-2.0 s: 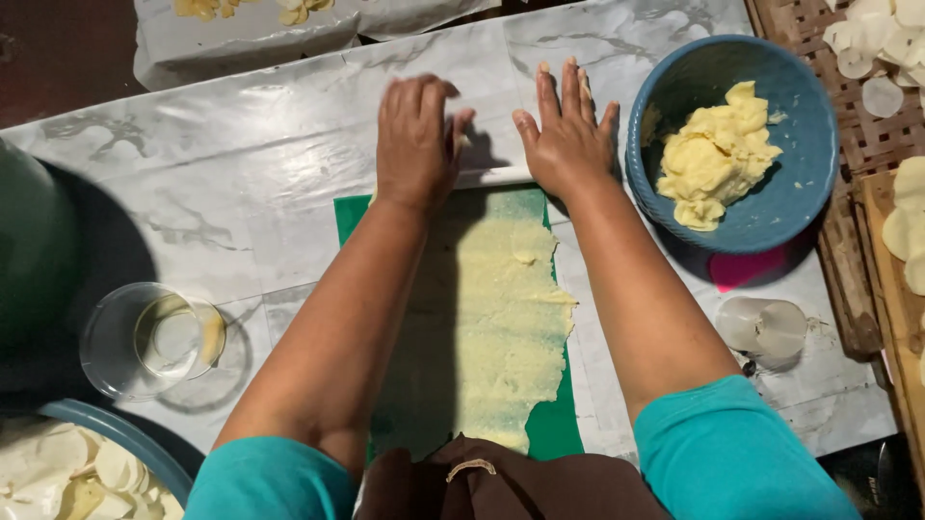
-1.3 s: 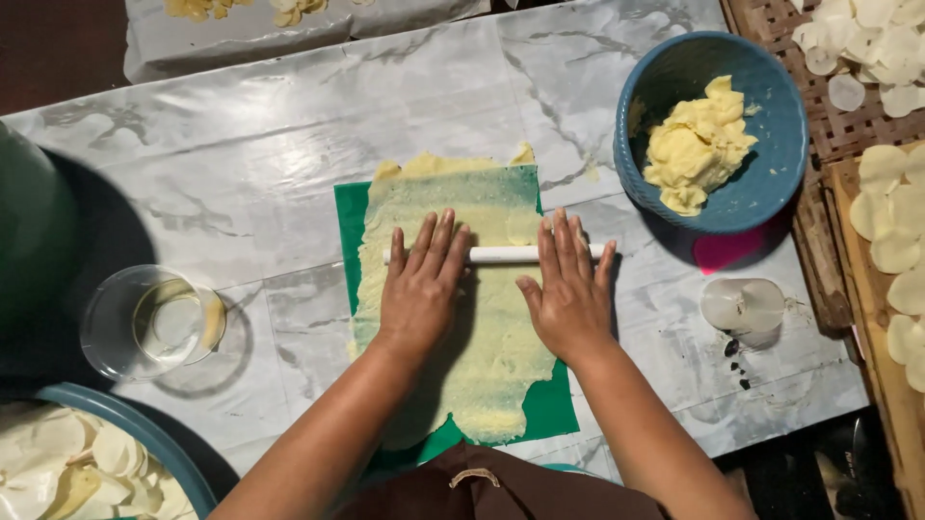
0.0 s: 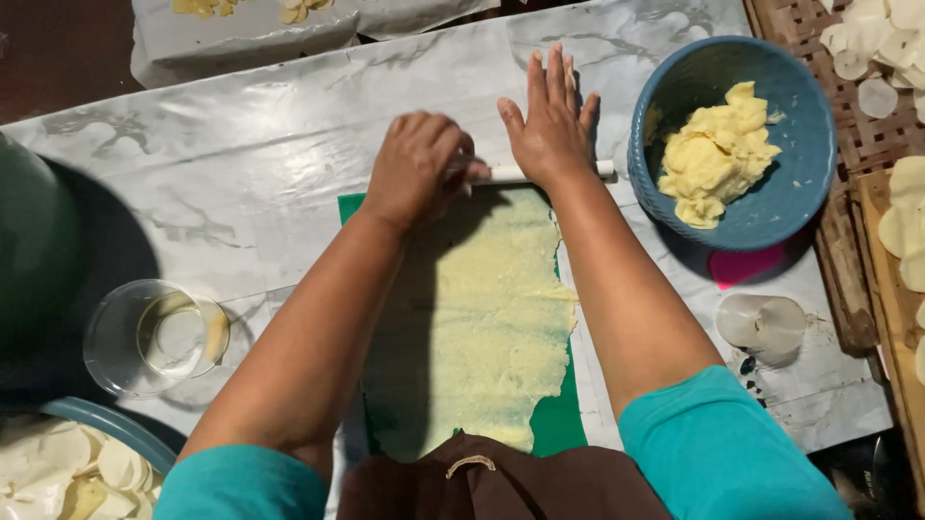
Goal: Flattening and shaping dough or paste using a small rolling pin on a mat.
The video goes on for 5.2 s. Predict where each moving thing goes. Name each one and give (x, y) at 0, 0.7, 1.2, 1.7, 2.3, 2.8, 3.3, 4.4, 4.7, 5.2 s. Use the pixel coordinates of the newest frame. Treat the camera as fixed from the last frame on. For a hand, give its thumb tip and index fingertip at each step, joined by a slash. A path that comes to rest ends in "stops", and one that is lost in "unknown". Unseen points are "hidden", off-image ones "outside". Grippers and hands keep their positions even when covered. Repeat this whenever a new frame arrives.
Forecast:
white rolling pin: (500, 173) (463, 267) (466, 312) (469, 314) (450, 332) (478, 316) (480, 317) (456, 274) (461, 288) (450, 246)
small piece of yellow dough: hidden hidden hidden hidden (729, 206) (468, 267) (379, 284) (377, 275) stops
left hand: (490, 171)/(463, 148) (443, 291)/(433, 263) (441, 350)/(439, 306) (455, 331)/(444, 306) (613, 226)/(612, 199) (428, 324)/(425, 302) (388, 342)/(385, 320) (374, 249)/(352, 210) (380, 281)/(346, 245) (362, 191)/(327, 166)
right hand: (505, 101)/(538, 55) (741, 167)/(745, 165) (677, 205)/(725, 200) (673, 186)/(725, 188) (680, 208)/(694, 196) (473, 269)/(473, 246) (392, 282)/(405, 277) (443, 263)/(466, 221) (452, 304)/(470, 252) (437, 205)/(458, 164)

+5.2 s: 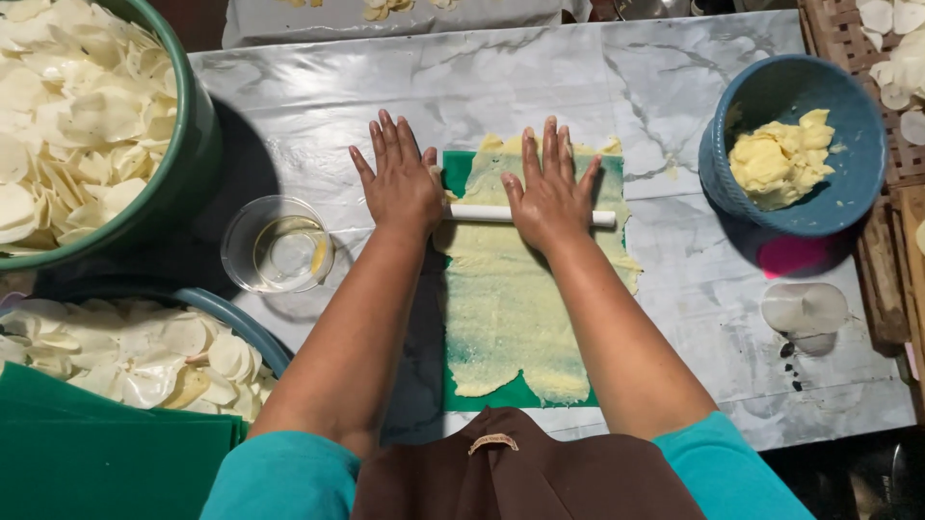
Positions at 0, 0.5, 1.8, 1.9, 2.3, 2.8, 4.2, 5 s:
white rolling pin: (509, 214) (515, 264) (517, 205) (517, 199) (520, 206) (517, 179) (501, 257) (504, 292)
left hand: (433, 148)/(400, 121) (440, 254)/(408, 215) (437, 161)/(414, 122) (436, 146)/(414, 109) (445, 153)/(420, 118) (438, 85)/(407, 57) (446, 217)/(424, 175) (448, 262)/(429, 218)
right hand: (505, 170)/(528, 133) (520, 282)/(528, 238) (488, 193)/(518, 158) (489, 175)/(522, 144) (493, 194)/(525, 156) (498, 126)/(524, 94) (541, 234)/(557, 201) (545, 274)/(560, 236)

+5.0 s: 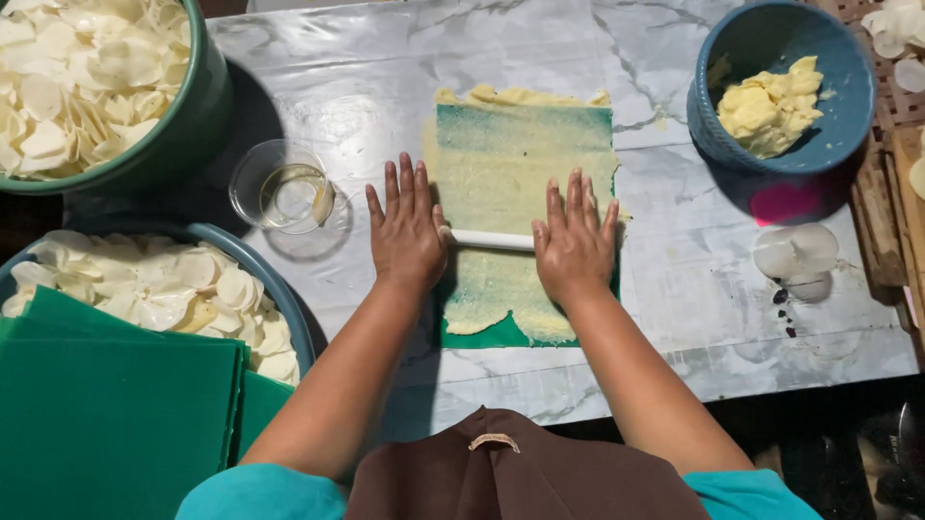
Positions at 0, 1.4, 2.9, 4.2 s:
white rolling pin: (497, 241) (499, 293) (563, 286) (542, 189)
left hand: (439, 209)/(419, 166) (448, 261)/(420, 219) (508, 321)/(516, 266) (539, 163)/(511, 120)
right hand: (535, 219)/(552, 182) (541, 256)/(558, 219) (624, 319)/(633, 281) (578, 174)/(600, 127)

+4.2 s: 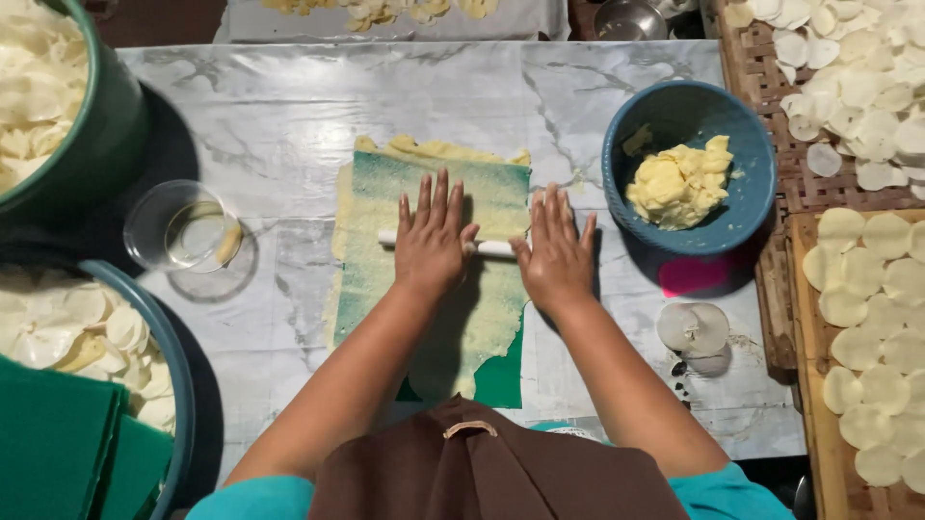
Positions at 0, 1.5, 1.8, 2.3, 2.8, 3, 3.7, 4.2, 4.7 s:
white rolling pin: (483, 247) (469, 274) (469, 274) (469, 274) (469, 274) (469, 274) (469, 274) (495, 297) (518, 349)
larger piece of yellow dough: hidden hidden (701, 162) (709, 166) (776, 160) (780, 163) (540, 362) (530, 376) (525, 417)
left hand: (477, 224)/(457, 182) (644, 278)/(652, 230) (643, 244)/(629, 240) (634, 249)/(627, 237) (616, 224)/(611, 213) (577, 227)/(581, 212) (528, 382)/(539, 348) (515, 395)/(521, 340) (482, 358)/(471, 313)
right hand: (512, 239)/(536, 199) (679, 204)/(674, 169) (673, 208)/(681, 181) (694, 203)/(712, 166) (677, 207)/(692, 185) (659, 237)/(666, 214) (535, 352)/(534, 335) (572, 329)/(550, 309) (585, 384)/(567, 342)

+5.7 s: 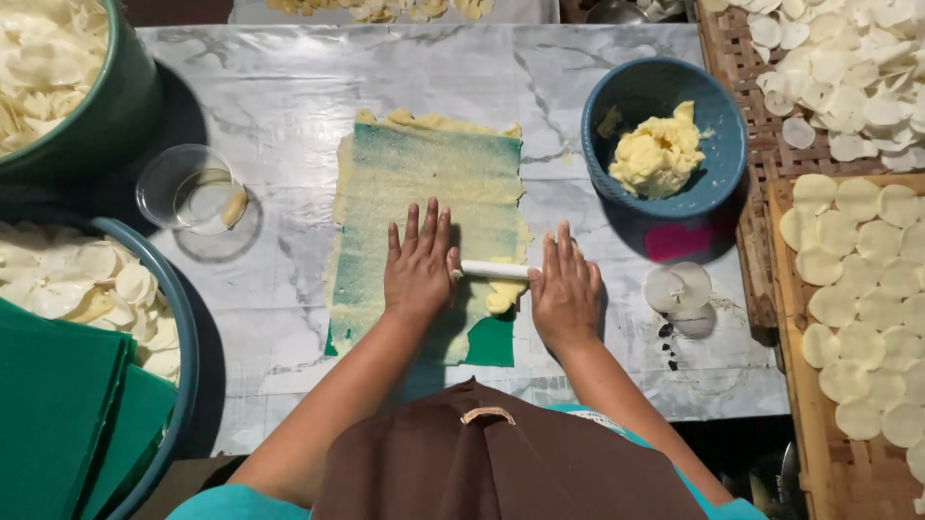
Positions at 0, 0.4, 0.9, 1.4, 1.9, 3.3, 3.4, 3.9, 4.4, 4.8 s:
white rolling pin: (493, 270) (495, 276) (494, 277) (498, 286) (492, 289) (499, 273) (499, 278) (485, 302) (488, 299) (488, 286)
left hand: (456, 252)/(445, 211) (456, 235)/(443, 195) (454, 256)/(443, 214) (460, 250)/(449, 211) (460, 256)/(453, 213) (473, 238)/(467, 204) (477, 249)/(468, 211) (447, 299)/(451, 282) (462, 283)/(453, 241) (442, 283)/(457, 264)
right hand: (534, 267)/(547, 237) (540, 264)/(547, 254) (522, 284)/(544, 242) (525, 296)/(536, 258) (523, 281)/(548, 251) (533, 245)/(562, 215) (528, 253)/(558, 220) (529, 328)/(521, 297) (515, 298)/(541, 263) (537, 306)/(533, 280)

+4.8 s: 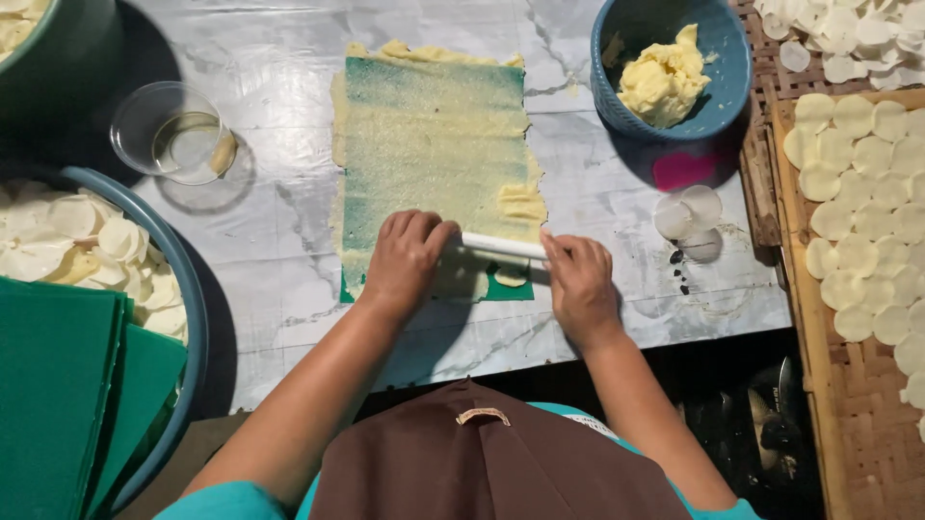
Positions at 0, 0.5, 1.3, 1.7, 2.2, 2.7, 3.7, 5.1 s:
white rolling pin: (490, 244) (491, 232) (488, 241) (488, 227) (487, 244) (486, 289) (500, 207) (489, 257)
left hand: (443, 243)/(458, 223) (455, 185)/(438, 143) (448, 205)/(438, 161) (448, 182)/(435, 138) (449, 188)/(434, 143) (449, 287)/(440, 239) (456, 149)/(445, 123) (437, 216)/(416, 172)
right hand: (543, 262)/(539, 235) (541, 188)/(559, 160) (542, 219)/(558, 189) (537, 199)/(562, 163) (537, 191)/(563, 162) (528, 285)/(548, 246) (555, 163)/(562, 136) (539, 222)/(545, 185)

